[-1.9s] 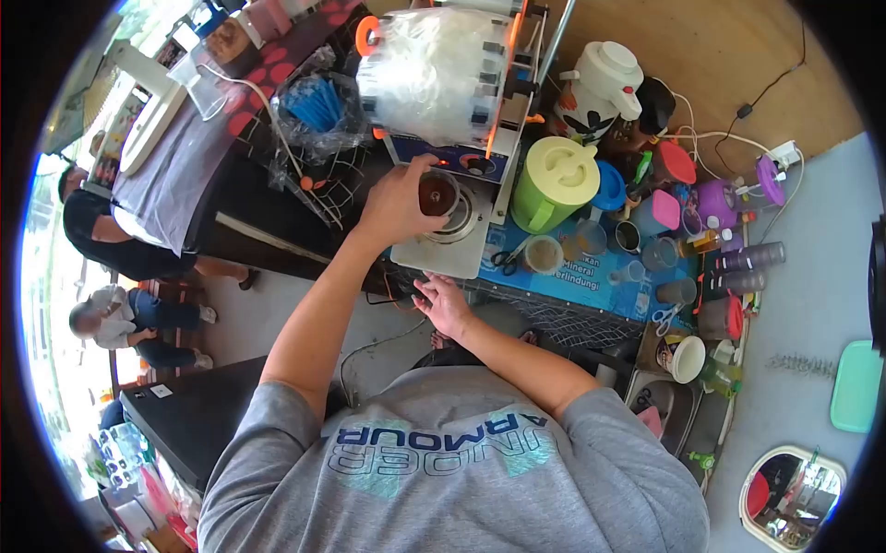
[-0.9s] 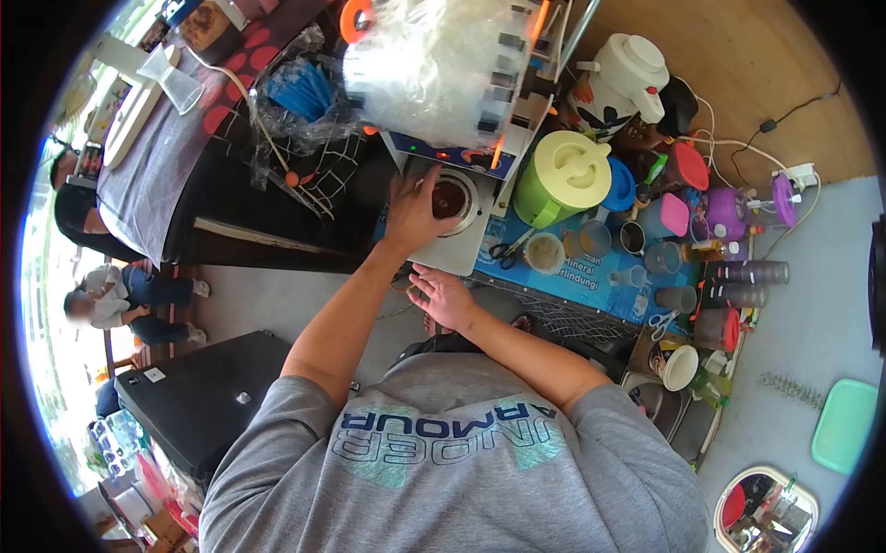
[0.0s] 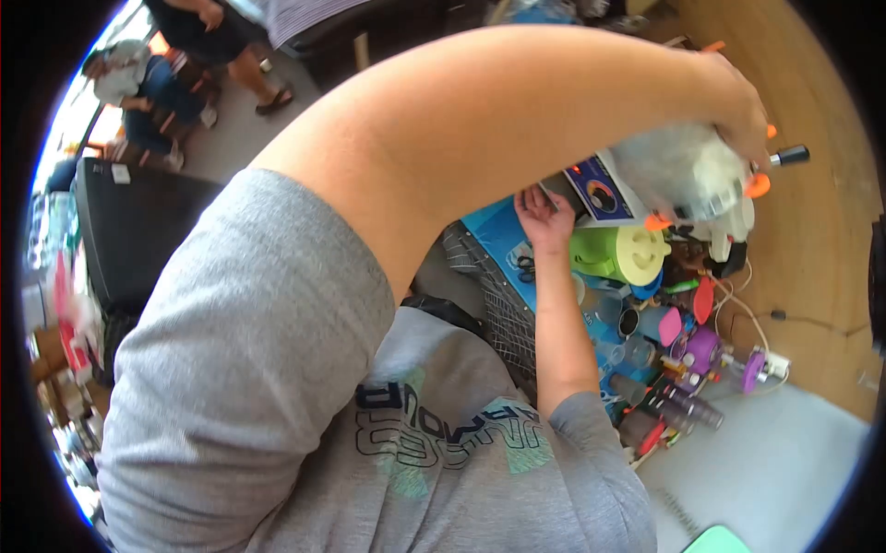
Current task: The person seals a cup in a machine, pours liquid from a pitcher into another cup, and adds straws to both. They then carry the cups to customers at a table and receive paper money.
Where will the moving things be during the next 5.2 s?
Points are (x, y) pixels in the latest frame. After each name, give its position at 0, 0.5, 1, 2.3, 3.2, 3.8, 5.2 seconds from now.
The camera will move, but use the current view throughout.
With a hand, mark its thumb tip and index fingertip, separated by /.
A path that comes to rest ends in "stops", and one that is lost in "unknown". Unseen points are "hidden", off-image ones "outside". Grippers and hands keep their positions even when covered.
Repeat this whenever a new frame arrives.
plastic cup of orange drink: (566, 290) (566, 290) (566, 290) (566, 290) (566, 290) (566, 290) (562, 334)
sliding metal tray of the cup sealer: (561, 198) (546, 218) (540, 183) (547, 182) (541, 180) (536, 189) (640, 292)
large roll of sealing film: (685, 169) (687, 152) (673, 144) (686, 138) stops
left hand: (759, 168)/(737, 136) (736, 198)/(718, 152) (533, 197)/(530, 201) (544, 189)/(535, 197) (547, 186)/(532, 190) (531, 204)/(526, 207) (619, 268)/(607, 269)
right hand: (548, 191)/(543, 183) (833, 261)/(816, 182) (709, 147)/(717, 90) (750, 167)/(789, 133) (771, 77)/(761, 65) (776, 151)/(790, 141) (552, 339)/(578, 326)

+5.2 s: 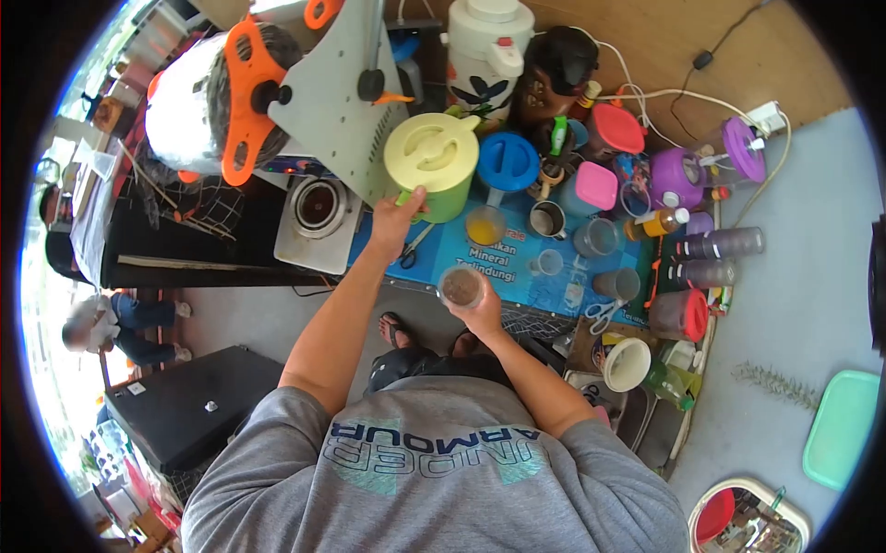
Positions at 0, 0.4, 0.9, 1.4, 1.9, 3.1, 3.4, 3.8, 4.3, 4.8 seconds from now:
plastic cup of orange drink: (461, 289) (498, 299) (485, 283) (486, 276) stops
green pitcher with yellow lid: (431, 165) (388, 196) (263, 301) (244, 269) (246, 264) (290, 292) (390, 218) (434, 150) (441, 150) (444, 163)
sliding metal tray of the cup sealer: (316, 225) (316, 225) (316, 225) (316, 225) (316, 225) (316, 225) (316, 225) (316, 225) (316, 225) (293, 228)
left hand: (423, 191)/(424, 201) (352, 240)/(357, 253) (248, 304)/(240, 320) (238, 248)/(223, 273) (251, 239)/(228, 260) (249, 348)/(260, 346) (377, 257)/(384, 264) (442, 188)/(435, 196) (448, 198)/(440, 199) (300, 276)/(306, 262)
right hand: (448, 302)/(469, 270) (481, 310)/(503, 281) (470, 293)/(493, 265) (471, 287)/(495, 261) (476, 293)/(497, 268) (481, 292)/(493, 270) (480, 292)/(495, 270) (476, 292)/(494, 269) (470, 301)/(494, 282) (368, 247)/(372, 232)

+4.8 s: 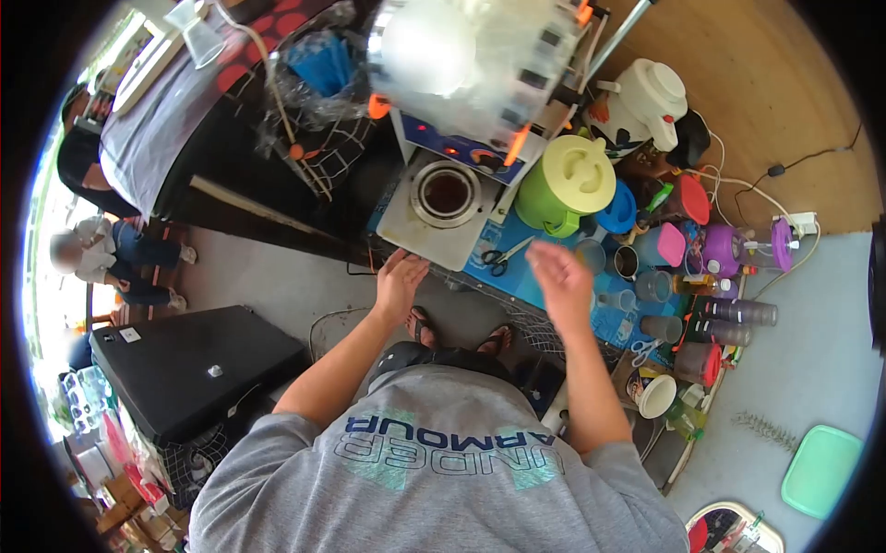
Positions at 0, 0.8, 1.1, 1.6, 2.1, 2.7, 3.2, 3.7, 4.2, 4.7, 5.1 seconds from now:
sliding metal tray of the cup sealer: (436, 213) (457, 179) (454, 178) (462, 191) stops
cup sealer lever with black grip: (619, 37) (619, 37) (619, 37) (619, 37) (619, 37) (619, 37) (619, 37) (596, 240) (647, 168) outside outside
large roll of sealing film: (471, 62) (471, 62) (471, 62) (539, 65) (487, 94) (538, 69) (519, 76) (496, 76) (501, 78) (495, 84) (471, 91)
left hand: (408, 262)/(408, 247) (448, 197)/(453, 187) (456, 192)/(453, 177) (559, 28)/(538, 13) (486, 106)/(475, 41) (534, 19)/outside (545, 19)/(503, 22) (530, 7)/(480, 17) (535, 4)/(483, 11) (541, 5)/(483, 10) (540, 10)/(508, 1)
right hand: (532, 260)/(533, 246) (486, 339)/(487, 334) (504, 324)/(507, 318) outside outside outside outside (569, 226)/(567, 253) (631, 120)/(621, 169) outside (456, 202)/(462, 192)

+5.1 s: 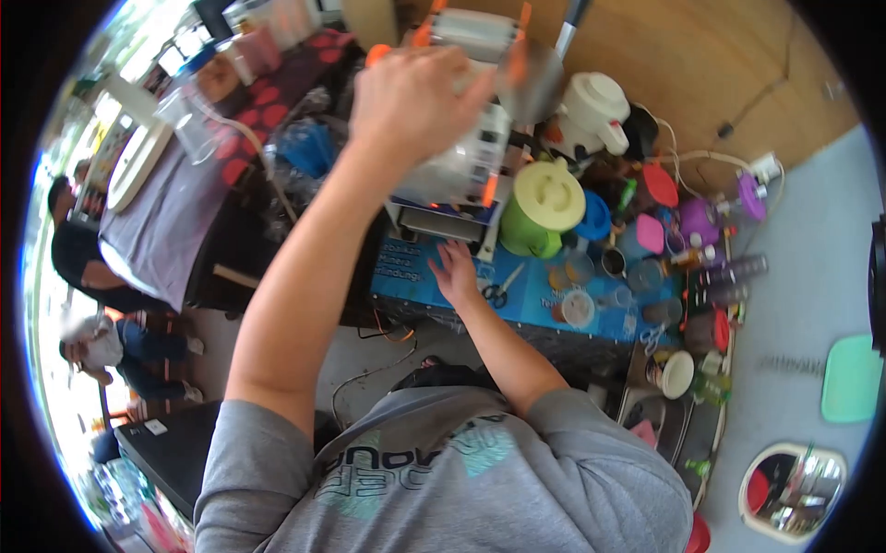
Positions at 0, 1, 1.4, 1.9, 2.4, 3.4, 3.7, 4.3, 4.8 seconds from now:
plastic cup of dark drink: hidden (456, 260) (438, 254) (439, 250) (438, 287) (618, 365) (634, 356) (559, 345) outside
plastic cup of orange drink: (574, 308) (574, 308) (574, 308) (574, 308) (574, 308) (582, 298) (562, 310) (451, 453) outside
sliding metal tray of the cup sealer: (440, 225) (443, 276) (440, 273) (445, 277) (448, 241) (441, 233) stops
large roll of sealing film: (443, 152) (436, 124) stops
left hand: (485, 76)/(457, 71) (437, 244)/(443, 230) (444, 269)/(434, 255) (441, 266)/(432, 248) (439, 306)/(432, 284) (590, 317)/(606, 307) (581, 325)/(581, 318) (477, 439)/(470, 414) outside
right hand: (447, 249)/(450, 239) (431, 325)/(431, 314) (465, 271)/(441, 266) (455, 275)/(431, 280) (466, 257)/(440, 265) (603, 374)/(623, 348) (615, 367)/(640, 339) (551, 377)/(540, 335) outside

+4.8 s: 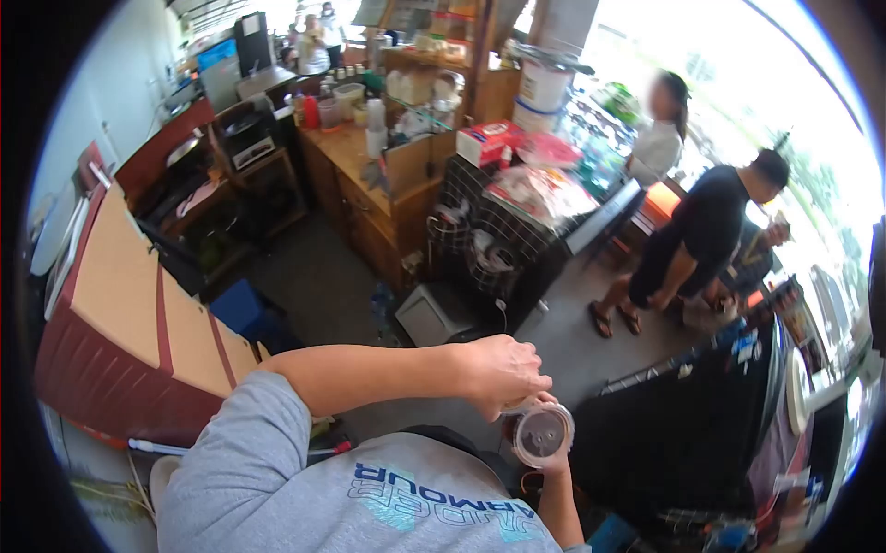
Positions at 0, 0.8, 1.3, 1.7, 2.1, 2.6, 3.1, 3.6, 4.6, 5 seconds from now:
plastic cup of dark drink: (543, 433) (608, 435) outside outside outside outside outside outside stops
plastic cup of orange drink: (509, 402) (602, 386) (783, 462) (793, 434) stops
left hand: (490, 402)/(530, 385) (605, 392)/(648, 394) (797, 457)/(814, 455) (807, 437)/(816, 423) (805, 439)/(823, 416) (733, 539)/(735, 530) (735, 542)/(747, 533) (726, 544)/(738, 536) stops
right hand: (513, 457)/(536, 404) (585, 444)/(618, 408) outside outside outside outside outside outside stops

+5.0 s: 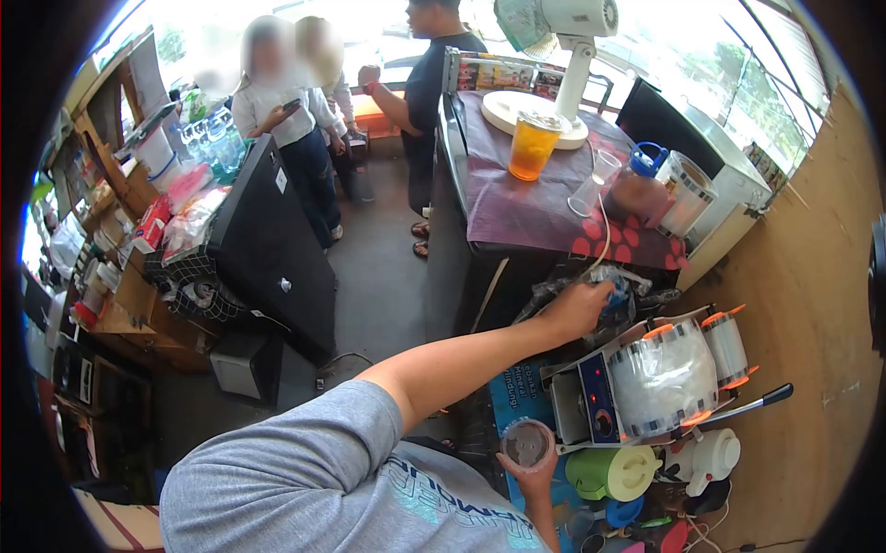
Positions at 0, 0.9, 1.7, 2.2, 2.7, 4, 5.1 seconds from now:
plastic cup of dark drink: (526, 444) (528, 450) (528, 445) (531, 436) (527, 438) (500, 430) (542, 431)
plastic cup of orange drink: (532, 147) (532, 147) (532, 147) (532, 147) (532, 147) (532, 147) (506, 196)
pair of blue straws: hidden hidden hidden hidden (614, 302) (526, 388) (576, 387)
left hand: (605, 305)/(610, 290) (605, 302)/(615, 291) (609, 293)/(616, 281) (612, 297)/(635, 275) (598, 305)/(621, 289) (544, 378)/(561, 367) (532, 215)/(521, 149)
right hand: (496, 455)/(530, 425) (503, 463)/(535, 430) (505, 458)/(535, 426) (506, 451)/(537, 416) (504, 451)/(536, 417) (470, 458)/(497, 399) (510, 453)/(542, 409)

